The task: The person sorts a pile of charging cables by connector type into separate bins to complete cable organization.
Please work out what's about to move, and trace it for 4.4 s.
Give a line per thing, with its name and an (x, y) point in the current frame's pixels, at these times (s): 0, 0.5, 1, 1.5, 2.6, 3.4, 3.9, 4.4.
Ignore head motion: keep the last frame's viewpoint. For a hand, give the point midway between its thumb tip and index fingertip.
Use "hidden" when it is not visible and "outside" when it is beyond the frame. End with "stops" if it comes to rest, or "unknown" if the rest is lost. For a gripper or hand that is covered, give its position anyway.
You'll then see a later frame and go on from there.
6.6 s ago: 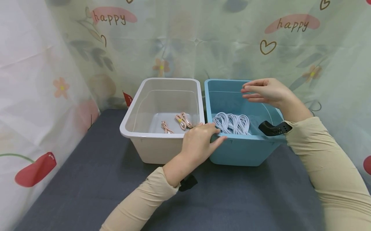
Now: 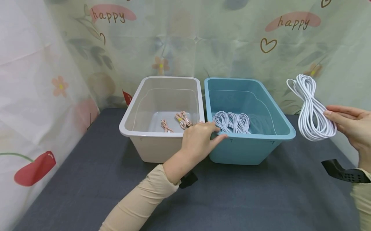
large coiled white cable: (312, 108) (301, 101) (288, 93) (269, 89) (243, 93) (236, 96) (233, 100) hidden
right hand: (319, 109) (308, 101) (294, 94) (275, 89) (247, 89) (240, 91) (236, 94) unknown

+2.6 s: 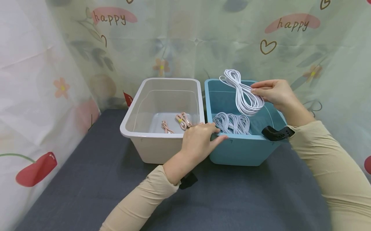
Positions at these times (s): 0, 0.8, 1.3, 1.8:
large coiled white cable: (243, 94) (236, 97) (233, 101) hidden
right hand: (247, 90) (240, 92) (236, 95) unknown

